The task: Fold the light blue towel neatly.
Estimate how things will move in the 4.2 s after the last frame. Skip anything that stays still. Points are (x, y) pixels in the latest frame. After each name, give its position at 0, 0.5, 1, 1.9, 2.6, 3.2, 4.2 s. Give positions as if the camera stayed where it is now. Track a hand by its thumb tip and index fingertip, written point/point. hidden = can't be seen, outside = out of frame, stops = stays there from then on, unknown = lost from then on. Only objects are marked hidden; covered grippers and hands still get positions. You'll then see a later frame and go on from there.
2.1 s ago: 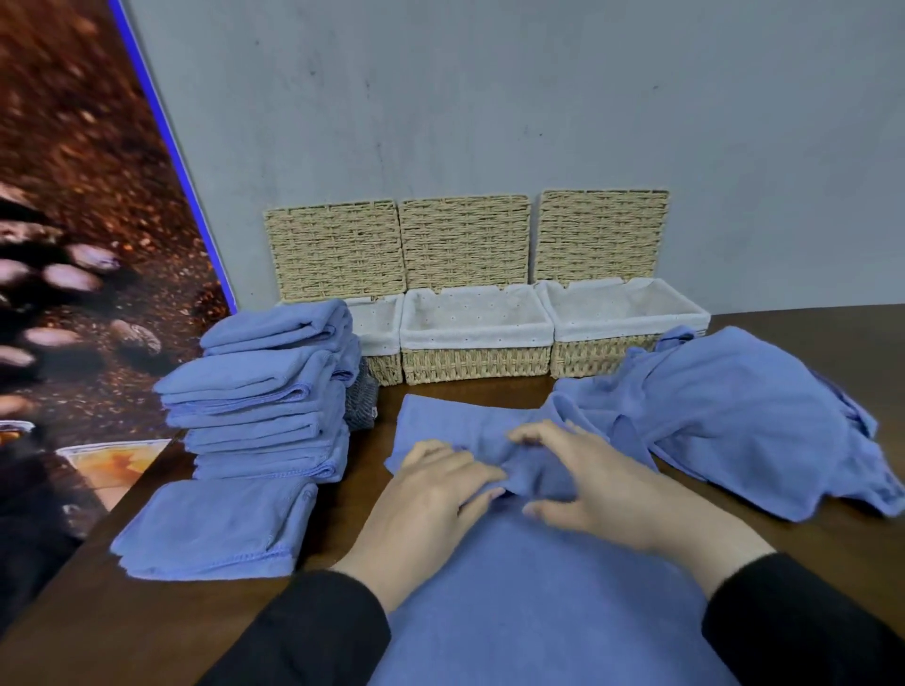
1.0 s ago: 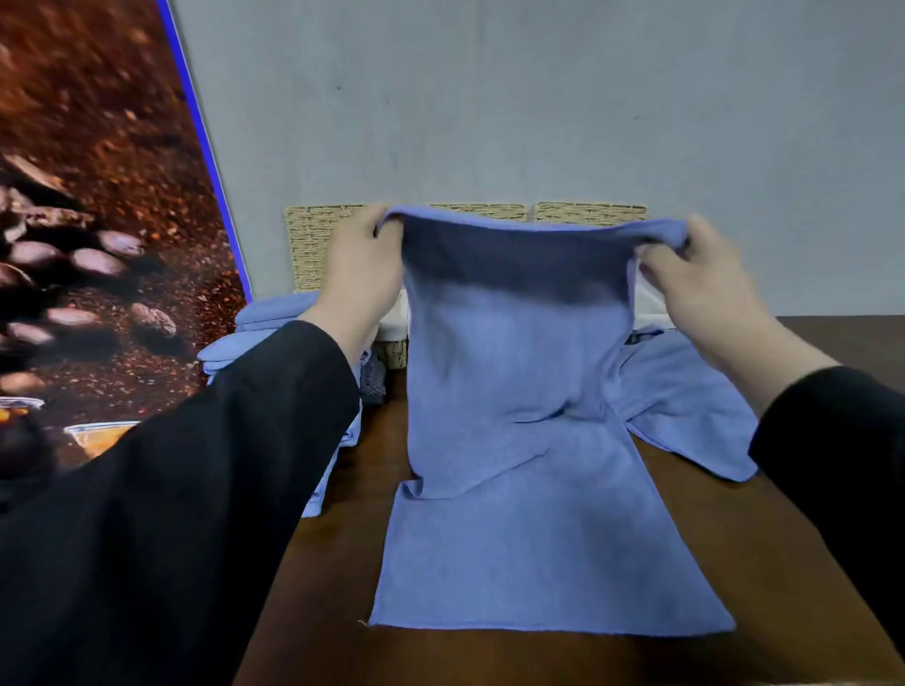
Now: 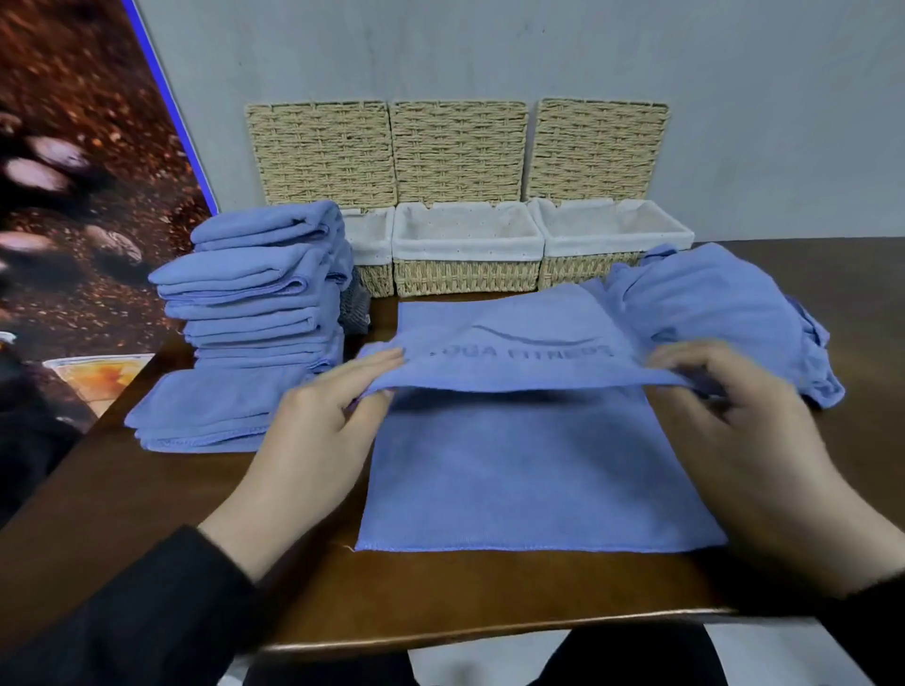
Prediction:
light blue towel: (516, 403) (512, 397) (510, 414) (510, 413) (484, 410) (500, 328) (493, 405)
left hand: (383, 389)/(408, 353) (373, 435)/(402, 385) (396, 531)/(400, 464) (569, 579)/(550, 487) (468, 443)/(423, 478) (306, 217)/(330, 275) (360, 460)/(368, 452)
right hand: (654, 390)/(647, 381) (641, 432)/(634, 428) (639, 540)/(653, 528) (621, 516)/(620, 517) (559, 482)/(604, 499) (749, 234)/(743, 242) (638, 512)/(627, 495)

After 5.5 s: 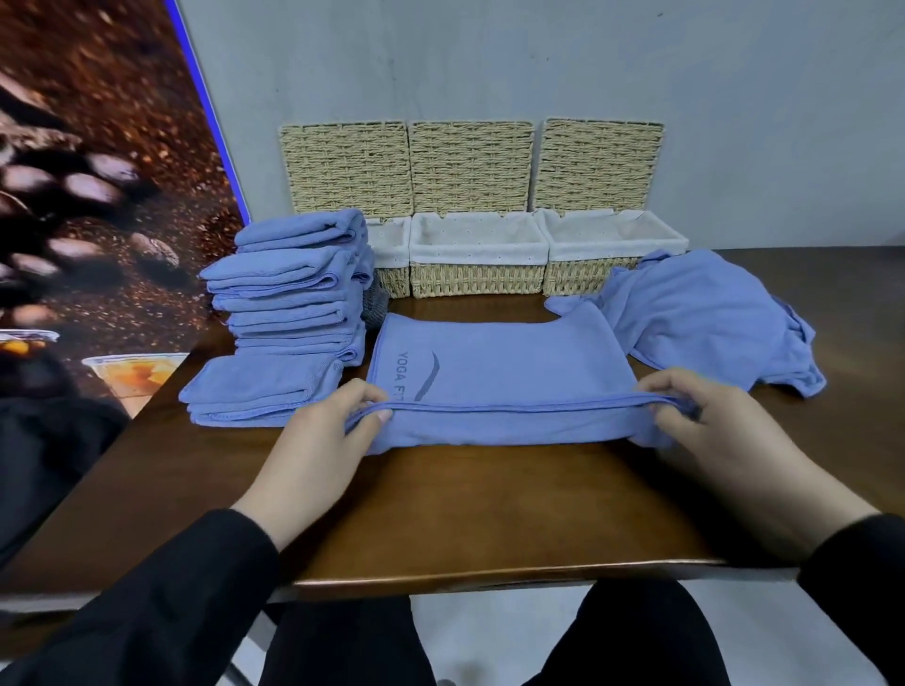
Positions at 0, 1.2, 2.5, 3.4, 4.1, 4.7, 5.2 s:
light blue towel: (506, 385) (502, 417) (500, 398) (506, 393) (501, 383) (501, 377) (500, 366)
left hand: (383, 412)/(386, 417) (486, 402)/(479, 389) (466, 404)/(469, 386) (465, 367)/(480, 362) (490, 352)/(490, 331) (482, 360)/(487, 344) (469, 358)/(460, 363)
right hand: (652, 414)/(634, 407) (527, 408)/(530, 413) (568, 420)/(526, 407) (541, 353)/(527, 365) (507, 340)/(495, 321) (528, 414)/(506, 371) (530, 366)/(535, 357)

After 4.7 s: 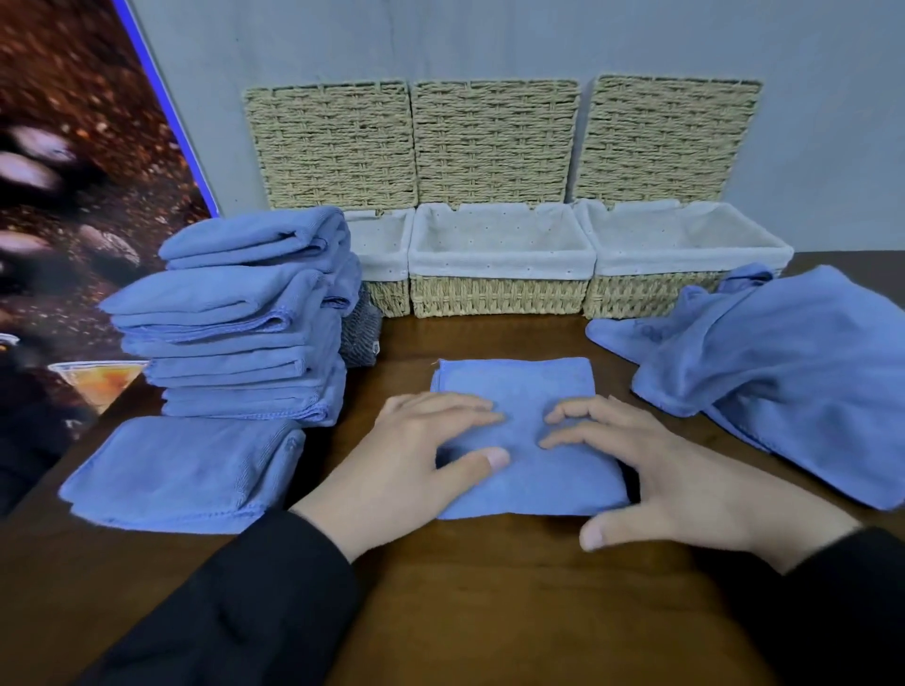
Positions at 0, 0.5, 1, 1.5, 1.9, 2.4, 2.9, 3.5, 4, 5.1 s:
light blue towel: (526, 438) (527, 426) (532, 431) (535, 437) (545, 437) (362, 428) (180, 426) (196, 424) stops
light blue towel: (799, 371) (799, 371) (799, 371) (799, 371) (799, 371) (799, 371) (799, 371) (799, 371) (799, 371) (578, 431)
left hand: (503, 453)/(509, 409) (483, 441)/(469, 454) (469, 413)/(495, 381) (529, 474)/(513, 389) (508, 422)/(485, 389) (293, 364)/(257, 328) (120, 381)/(100, 353) (432, 421)/(452, 404) (644, 401)/(618, 349) (484, 340)/(471, 301)
right hand: (570, 537)/(537, 453) (576, 462)/(582, 440) (586, 420)/(565, 398) (561, 488)/(537, 397) (583, 413)/(590, 390) (393, 447)/(443, 339) (195, 423)/(246, 374) (505, 451)/(504, 419) (697, 368)/(714, 316) (551, 401)/(558, 353)

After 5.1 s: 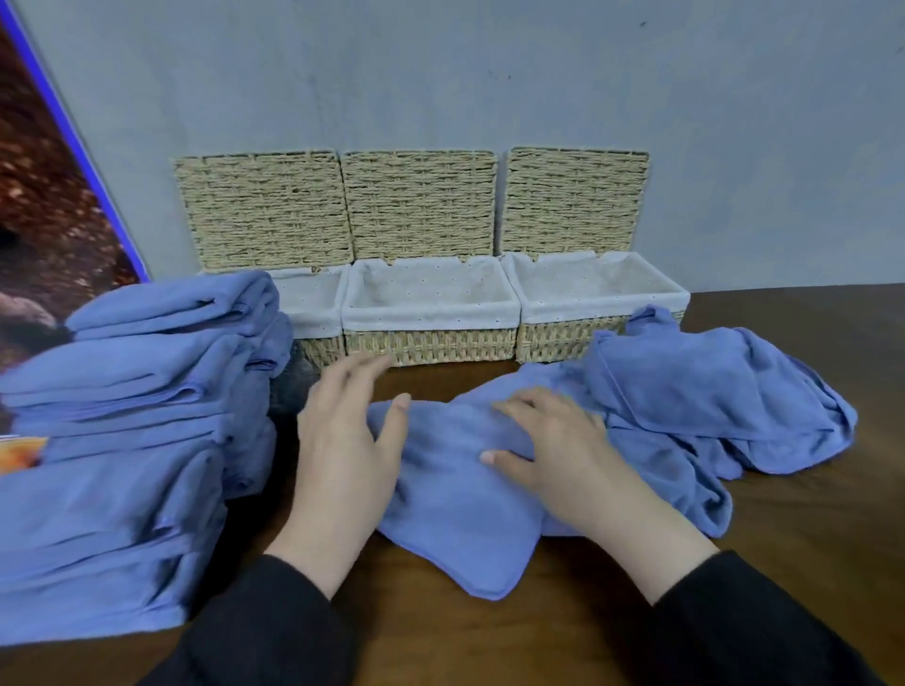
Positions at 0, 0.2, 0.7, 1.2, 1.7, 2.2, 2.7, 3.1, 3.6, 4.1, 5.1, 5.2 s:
light blue towel: (502, 481) (510, 483) (508, 465) (518, 459) (533, 516) (481, 465) (464, 430) (468, 432) (453, 439) (437, 414) (430, 396) (431, 396)
left hand: (408, 396)/(396, 358) (497, 501)/(488, 432) (475, 454)/(475, 472) (492, 484)/(488, 504) (423, 443)/(426, 466) (255, 298)/(212, 359) (316, 229)/(306, 170) (477, 487)/(462, 461) (454, 485)/(449, 461) (433, 442)/(445, 432) (425, 401)/(428, 431) (421, 395)/(427, 431)
right hand: (480, 450)/(487, 402) (506, 434)/(522, 437) (519, 486)/(517, 446) (540, 473)/(519, 444) (522, 464)/(537, 454) (677, 303)/(659, 343) (526, 242)/(557, 199) (516, 459)/(519, 449) (500, 453)/(495, 453) (488, 527)/(506, 519) (472, 425)/(494, 452) (472, 428)/(499, 447)

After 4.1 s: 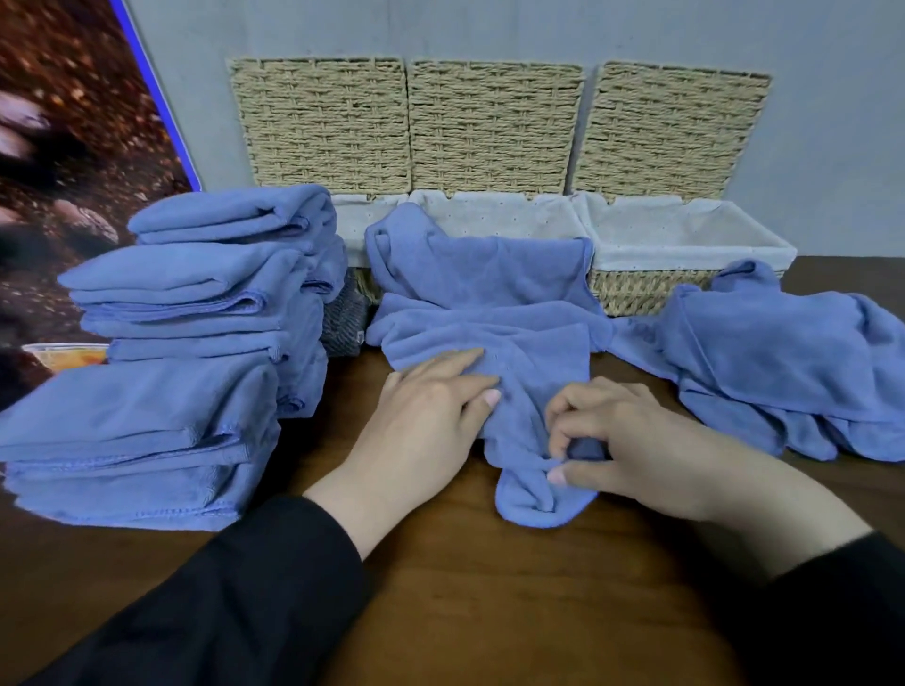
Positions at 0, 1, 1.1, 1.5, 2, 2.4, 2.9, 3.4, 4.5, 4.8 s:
light blue towel: (502, 354) (504, 331) (507, 330) (512, 330) (516, 345) (522, 356) (563, 379) (555, 371) (533, 477) (532, 464)
left hand: (493, 383)/(503, 376) (493, 337)/(494, 369) (491, 329)/(494, 368) (553, 414)/(539, 395) (430, 340)/(450, 322) (411, 370)/(418, 368) (428, 344)/(446, 330) (359, 196)/(356, 232) (447, 518)/(440, 505) (473, 372)/(455, 401)
right hand: (545, 476)/(565, 471) (543, 367)/(566, 398) (543, 371)/(572, 394) (557, 365)/(577, 397) (600, 334)/(660, 397) (639, 347)/(674, 405) (817, 305)/(819, 329) (782, 310)/(774, 313) (630, 534)/(628, 543) (601, 409)/(607, 427)

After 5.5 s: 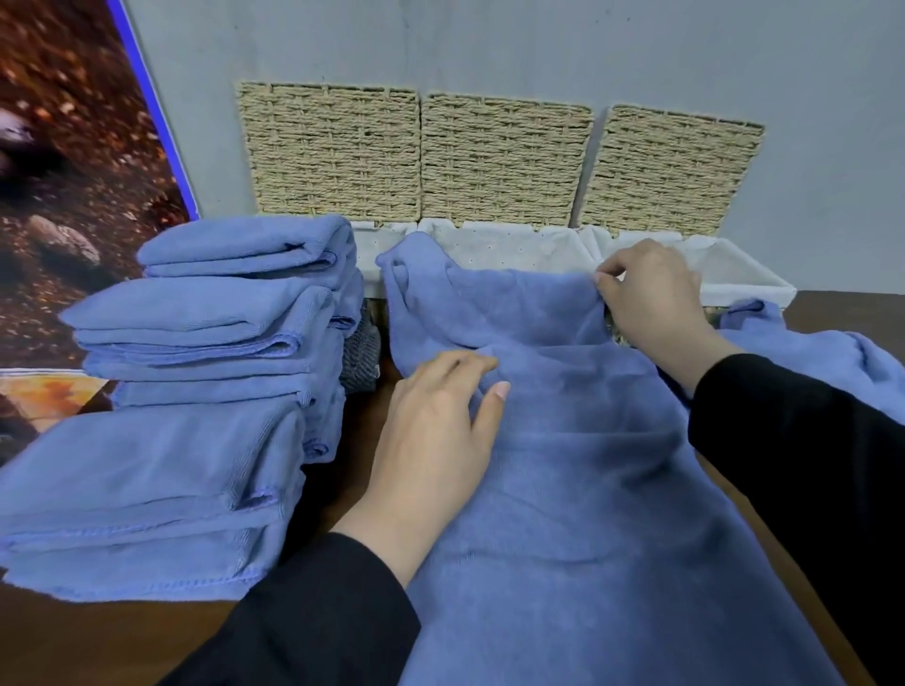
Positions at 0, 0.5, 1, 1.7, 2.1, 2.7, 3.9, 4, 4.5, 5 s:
light blue towel: (566, 474) (588, 508) (559, 527) (582, 542) (636, 581) (615, 521) (610, 600) (588, 579) (600, 606) (594, 640)
left hand: (498, 384)/(492, 367) (532, 382)/(524, 323) (524, 430)/(525, 377) (502, 432)/(501, 439) (417, 379)/(441, 388) (397, 218)/(412, 258) (392, 675)/(448, 660) outside/(433, 674) outside outside
right hand: (610, 270)/(604, 288) (626, 384)/(635, 417) (565, 433)/(546, 401) (641, 408)/(647, 436) outside/(898, 368) (853, 301)/(836, 316) outside outside outside outside

